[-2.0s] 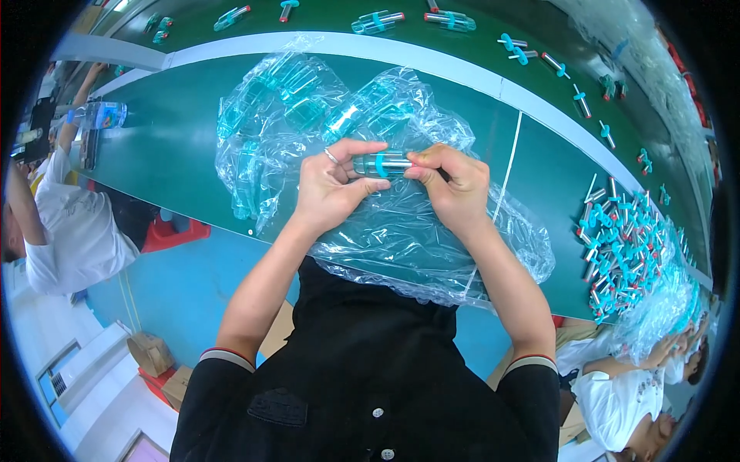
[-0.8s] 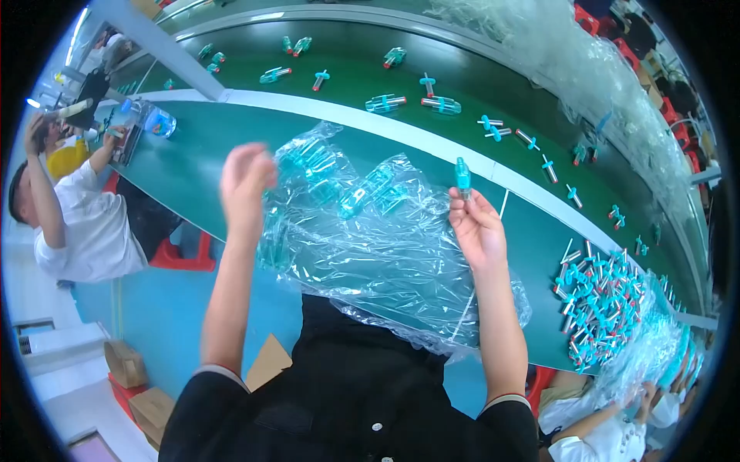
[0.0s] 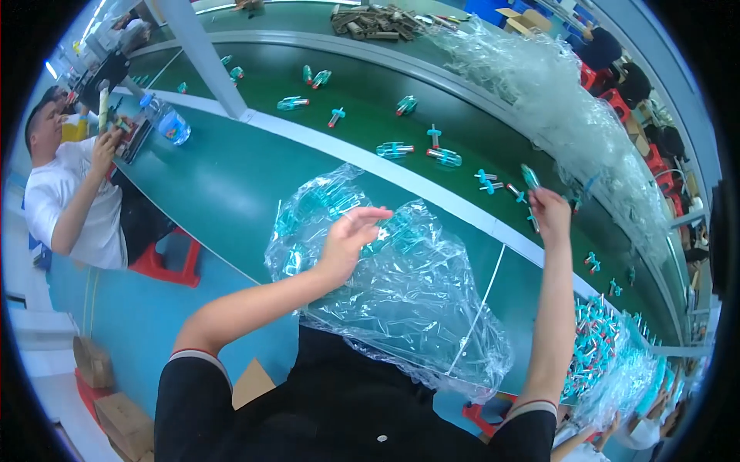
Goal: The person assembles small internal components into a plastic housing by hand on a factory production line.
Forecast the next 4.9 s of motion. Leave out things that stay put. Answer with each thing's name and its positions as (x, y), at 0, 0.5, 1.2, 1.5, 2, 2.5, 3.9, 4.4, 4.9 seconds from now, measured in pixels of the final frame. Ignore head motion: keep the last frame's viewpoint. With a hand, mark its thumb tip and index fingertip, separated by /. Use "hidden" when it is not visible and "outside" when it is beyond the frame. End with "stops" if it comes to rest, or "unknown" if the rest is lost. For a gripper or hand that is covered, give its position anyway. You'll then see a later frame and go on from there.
clear teal housing with metal insert: (530, 178) (461, 120) stops
metal insert with teal collar: (517, 194) (517, 194) (517, 194) (517, 194) (543, 204) hidden hidden hidden hidden
bunch of metal inserts with teal collars: hidden hidden (510, 209) (538, 223) (529, 226) (545, 320) hidden hidden hidden
left hand: (379, 228)/(388, 212) (337, 114)/(331, 99) (469, 176)/(476, 153) (482, 171)/(494, 158) (502, 194)/(510, 186) (539, 309)/(561, 285) (521, 274)/(536, 261) (350, 234)/(344, 201) (303, 230)/(295, 192)
right hand: (539, 192)/(536, 190) (433, 135)/(437, 130) (516, 216)/(520, 211) (541, 232)/(547, 225) (536, 233)/(538, 224) (540, 330)/(550, 323) (552, 287)/(555, 275) (503, 291)/(511, 274) (412, 300)/(420, 265)

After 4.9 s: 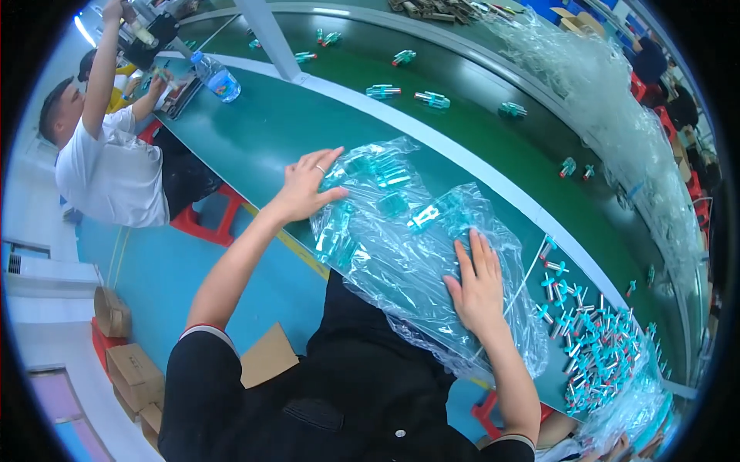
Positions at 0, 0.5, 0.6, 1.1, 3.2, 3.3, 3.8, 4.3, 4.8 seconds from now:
pair of clear teal housings: hidden hidden hidden hidden hidden hidden (283, 181) (323, 166) (323, 166)
left hand: (345, 193)/(341, 155) (364, 181)/(348, 157) (362, 176)/(345, 156) (267, 162)/(264, 159) (361, 252)/(361, 221) (364, 253)/(363, 224) (294, 174)/(302, 162) (318, 158)/(315, 136) (382, 204)/(384, 201)
right hand: (448, 278)/(460, 242) (401, 227)/(404, 195) (383, 218)/(385, 182) (399, 226)/(400, 196) (517, 249)/(515, 232) (391, 284)/(390, 247) (388, 297)/(388, 257) (380, 284)/(385, 251) (383, 288)/(400, 258)

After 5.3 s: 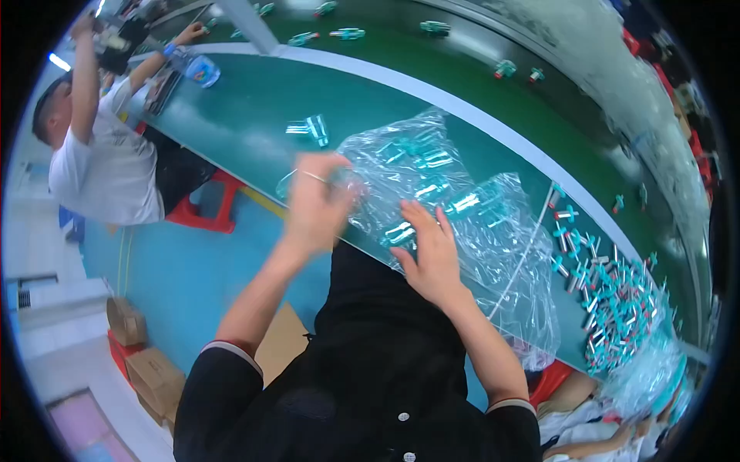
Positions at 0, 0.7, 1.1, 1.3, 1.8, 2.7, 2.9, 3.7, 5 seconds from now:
clear teal housing: (289, 185) (273, 175) stops
clear teal housing: (399, 234) (409, 234) (316, 104) (336, 117) (333, 119) (333, 119) hidden hidden hidden
clear teal housing: hidden hidden hidden hidden hidden (341, 69) (356, 103) hidden hidden
clear teal housing: hidden hidden hidden hidden hidden (449, 180) (449, 180) (449, 180) (444, 215)
left hand: (350, 191)/(338, 166) (399, 249)/(409, 221) (341, 122)/(345, 103) (336, 127)/(337, 100) (448, 170)/(429, 135) (340, 63)/(351, 82) (365, 106)/(357, 91) (333, 138)/(340, 113) (429, 227)/(462, 211)
right hand: (394, 250)/(403, 215) (408, 266)/(428, 198) (413, 265)/(422, 219) (442, 248)/(438, 223) (425, 265)/(422, 246) (450, 246)/(468, 211) (451, 246)/(469, 213) (465, 263)/(482, 232) (480, 269)/(489, 239)

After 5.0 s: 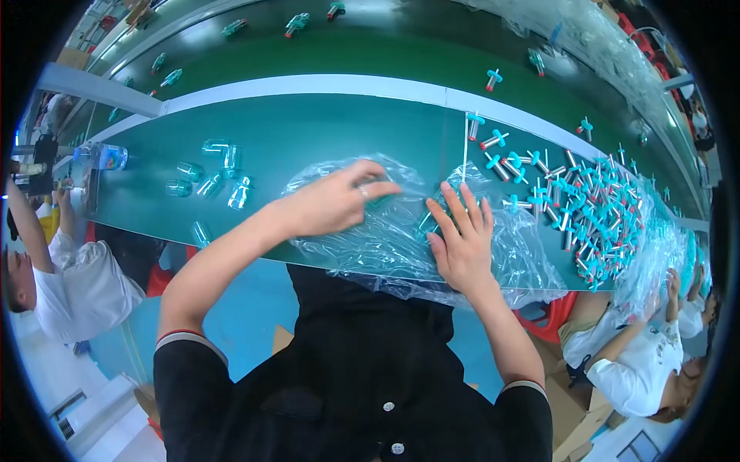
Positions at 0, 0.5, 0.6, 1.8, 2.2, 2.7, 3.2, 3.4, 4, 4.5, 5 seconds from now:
clear teal housing: (379, 196) (360, 195) (357, 185) (276, 125) stops
metal insert with teal collar: (494, 80) (494, 80) (494, 80) (473, 73) (538, 150) hidden hidden hidden hidden hidden hidden
metal insert with teal collar: (585, 128) (585, 128) (585, 128) (585, 128) (585, 128) (562, 113) hidden hidden hidden hidden hidden
left hand: (366, 215)/(393, 188) (369, 197)/(356, 183) (337, 172)/(333, 167) (469, 69)/(454, 51) (527, 146)/(538, 134) (567, 120)/(557, 117) (510, 179)/(514, 159) (442, 242)/(431, 207) (427, 228)/(430, 210) (427, 246)/(448, 236) (428, 247)/(454, 234)
right hand: (435, 236)/(432, 204) (437, 235)/(434, 205) (435, 235)/(433, 204) (429, 246)/(432, 212) (425, 245)/(429, 209) (419, 241)/(423, 206) (480, 222)/(482, 207) (478, 226)/(481, 204) (465, 228)/(468, 203) (466, 230)/(467, 207) (543, 215)/(535, 208)

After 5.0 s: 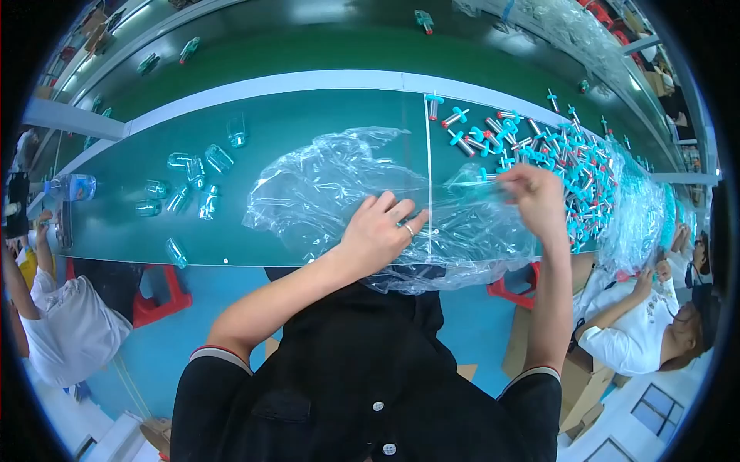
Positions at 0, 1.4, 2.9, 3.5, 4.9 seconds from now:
clear plastic bag: (387, 214) (346, 230) (370, 244) (370, 276) (514, 206)
clear teal housing: (405, 219) (362, 214) (234, 177) (242, 165) (242, 165)
clear teal housing: hidden hidden hidden (349, 269) (290, 199)
clear teal housing: hidden hidden hidden (349, 242) (303, 154)
left hand: (402, 232)/(426, 215) (385, 217)/(377, 209) (249, 191)/(243, 157) (360, 263)/(363, 235) (463, 217)/(500, 207)
right hand: (512, 183)/(502, 178) (440, 230)/(437, 227) (445, 269)/(448, 268) (418, 294)/(422, 274) (487, 292)/(539, 255)

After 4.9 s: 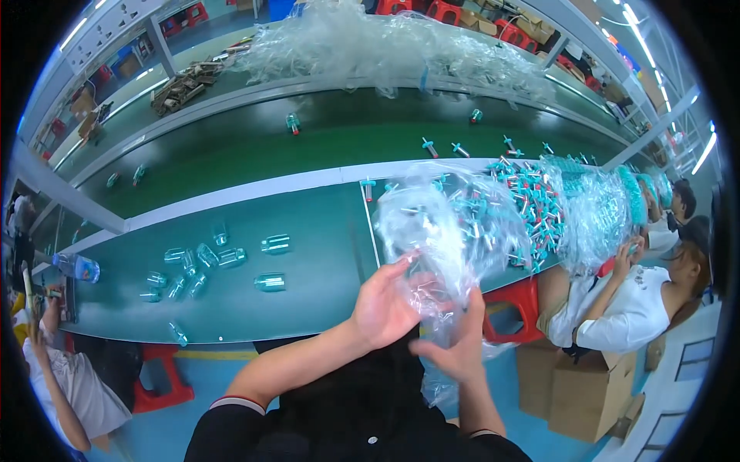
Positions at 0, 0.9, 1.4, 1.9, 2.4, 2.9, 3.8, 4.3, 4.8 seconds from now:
clear plastic bag: (445, 248) (241, 134) (218, 47) (184, 107) (184, 43) hidden hidden hidden hidden
clear teal housing: (275, 244) (275, 244) (275, 244) (275, 244) (275, 244) (278, 237) (298, 212) (302, 220) (302, 223)
metal insert with teal collar: (459, 149) (459, 149) (459, 149) (459, 149) (459, 149) (422, 149) (331, 212) (334, 221) (331, 228)
left hand: (393, 267)/(425, 251) (188, 122)/(201, 112) (177, 48)/(187, 32) (154, 105)/(152, 106) (188, 72)/(189, 59) (283, 258)/(282, 226) (305, 226)/(301, 200) (311, 236)/(307, 209) (314, 239)/(309, 211)
right hand: (440, 325)/(478, 280) (450, 254)/(443, 245) (410, 292)/(412, 283) (394, 290)/(395, 282) (398, 290)/(400, 283) (403, 152)/(413, 150) (333, 210)/(333, 204) (335, 216)/(333, 212) (333, 223)/(330, 218)

